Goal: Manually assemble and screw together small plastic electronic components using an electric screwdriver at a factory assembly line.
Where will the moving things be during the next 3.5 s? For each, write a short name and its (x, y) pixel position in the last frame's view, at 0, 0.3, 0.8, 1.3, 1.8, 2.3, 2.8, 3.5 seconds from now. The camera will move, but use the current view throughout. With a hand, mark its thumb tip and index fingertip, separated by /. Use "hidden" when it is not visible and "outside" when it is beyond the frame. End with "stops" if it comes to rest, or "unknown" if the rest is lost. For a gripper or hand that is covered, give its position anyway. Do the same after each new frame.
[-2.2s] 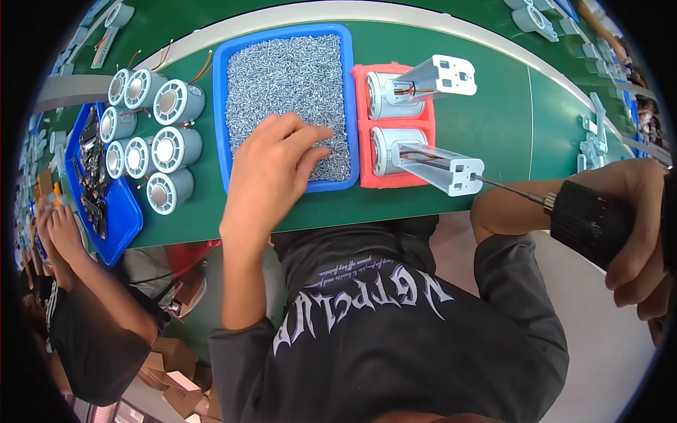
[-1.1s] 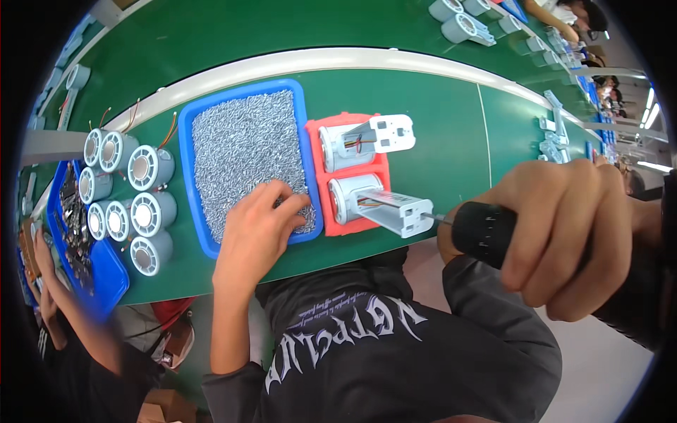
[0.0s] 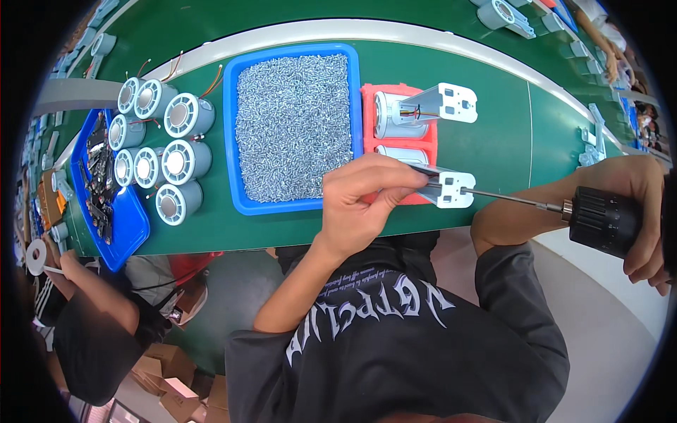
black electric screwdriver: (619, 224) (602, 224) (583, 217) (597, 215) (583, 204) (584, 210) (564, 208) (634, 214)
left hand: (409, 190)/(417, 182) (381, 172)/(394, 161) (321, 177)/(326, 168) (386, 181)/(386, 161) (372, 182)/(363, 146) (405, 187)/(406, 151) (401, 188)/(405, 151) outside

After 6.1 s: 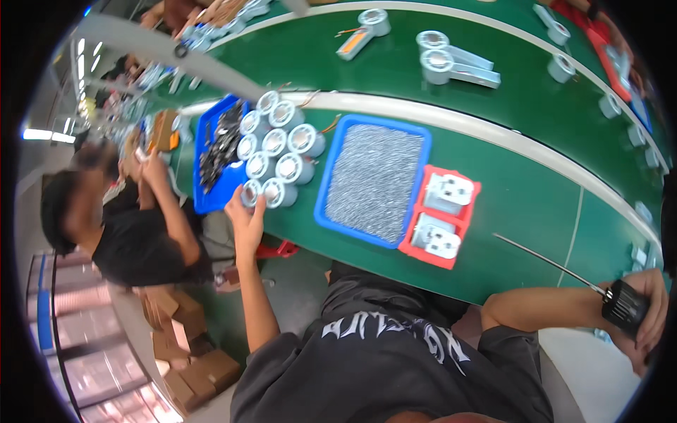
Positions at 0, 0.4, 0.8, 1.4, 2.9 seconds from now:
round light blue fan head: (586, 76) (586, 76) (573, 77) (558, 79) (299, 196)
left hand: (254, 198)/(238, 189) (293, 105)/(294, 78) (558, 83)/(557, 58) (573, 83)/(568, 65) (306, 198)/(299, 177)

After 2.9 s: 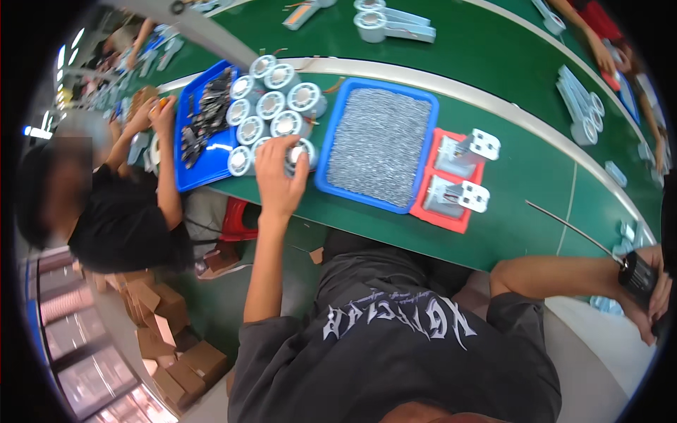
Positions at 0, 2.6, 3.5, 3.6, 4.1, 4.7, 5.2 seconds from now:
black electric screwdriver: (639, 277) (624, 276) (567, 249) (565, 254) (583, 262) (652, 290) (654, 250)
light blue handheld fan with handle: (455, 197) (468, 208) (458, 204) stops
left hand: (305, 162)/(299, 138) (454, 223)/(464, 210) (373, 240)/(381, 228) (371, 244)/(379, 232) (365, 242)/(369, 241) (364, 247)/(368, 246) (457, 165)/(462, 154)

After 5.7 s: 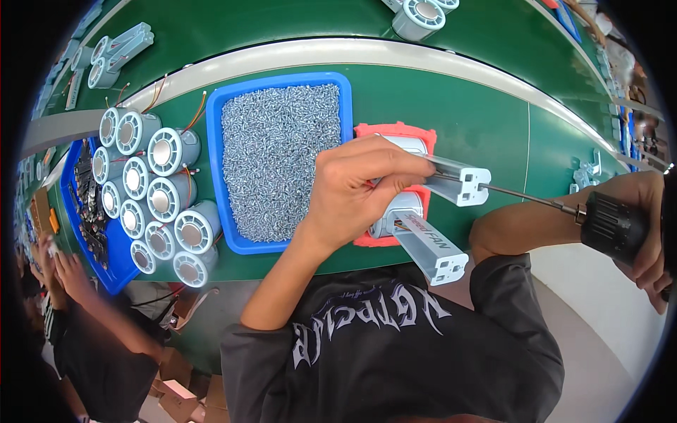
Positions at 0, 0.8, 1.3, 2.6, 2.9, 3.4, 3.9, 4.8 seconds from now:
black electric screwdriver: (626, 233) (595, 276) (590, 262) hidden (621, 244) (620, 245) (615, 252) (581, 228)
left hand: (409, 182)/(426, 171) (311, 182)/(318, 178) (318, 191)/(319, 189) (398, 173)/(407, 166) (407, 179)/(413, 172) (409, 186)/(421, 175) (406, 185)/(414, 173) (312, 192)/(323, 184)

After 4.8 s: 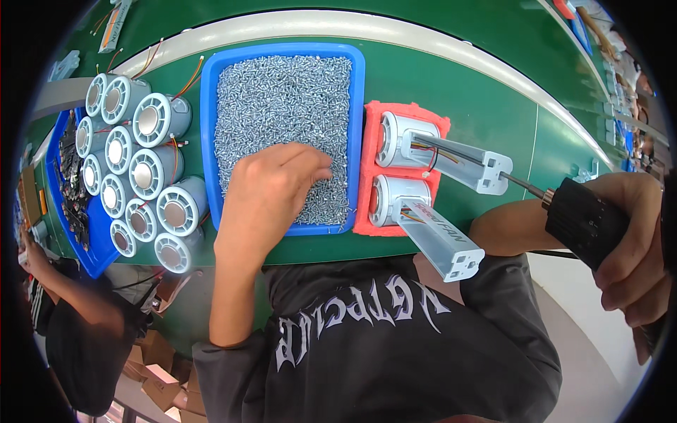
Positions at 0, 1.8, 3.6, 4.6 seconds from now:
black electric screwdriver: (598, 233) (608, 278) (613, 245) hidden
light blue handheld fan with handle: (440, 152) (448, 171) (454, 158) (436, 150)
left hand: (312, 172)/(324, 164) (399, 171)/(423, 138) (400, 161)/(426, 132) (397, 179)/(420, 142)

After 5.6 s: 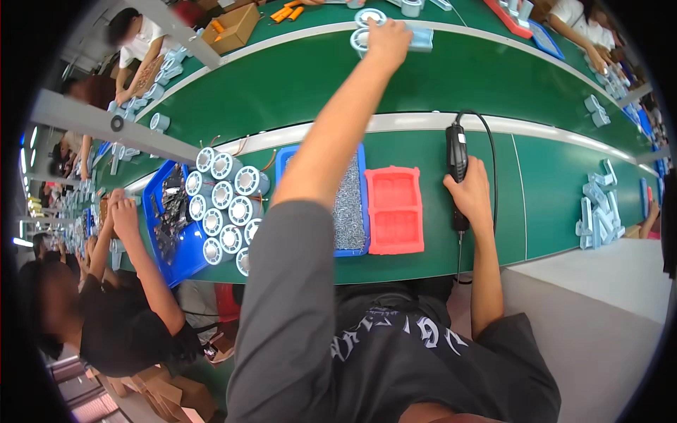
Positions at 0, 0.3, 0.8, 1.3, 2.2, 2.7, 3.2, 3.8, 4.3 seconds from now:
light blue handheld fan with handle: (389, 41) (384, 56) (351, 67) stops
light blue handheld fan with handle: (389, 23) (396, 36) (365, 50) stops
round light blue fan head: (252, 182) (252, 182) (252, 182) (264, 133) (382, 190) (388, 188) (394, 187) stops
round light blue fan head: (244, 261) (244, 261) (258, 255) (243, 279) (393, 231) (389, 227) (393, 227) (401, 228) (400, 225)
light blue plastic fan handles: hidden hidden hidden hidden hidden hidden (587, 220) (585, 206) (539, 157)
left hand: (398, 49)/(402, 38) (405, 57)/(414, 45) (274, 264)/(251, 251) (254, 288)/(229, 276) (384, 249)/(386, 222) (379, 243)/(381, 217) (385, 242)/(387, 215) (396, 250)/(402, 231) (391, 244)/(398, 239)
right hand: (450, 179)/(463, 161) (452, 174)/(466, 152) (292, 172)/(268, 146) (289, 147)/(264, 118) (389, 205)/(381, 173) (396, 210)/(386, 176) (445, 147)/(440, 117) (574, 191)/(581, 193) (518, 145)/(530, 155)

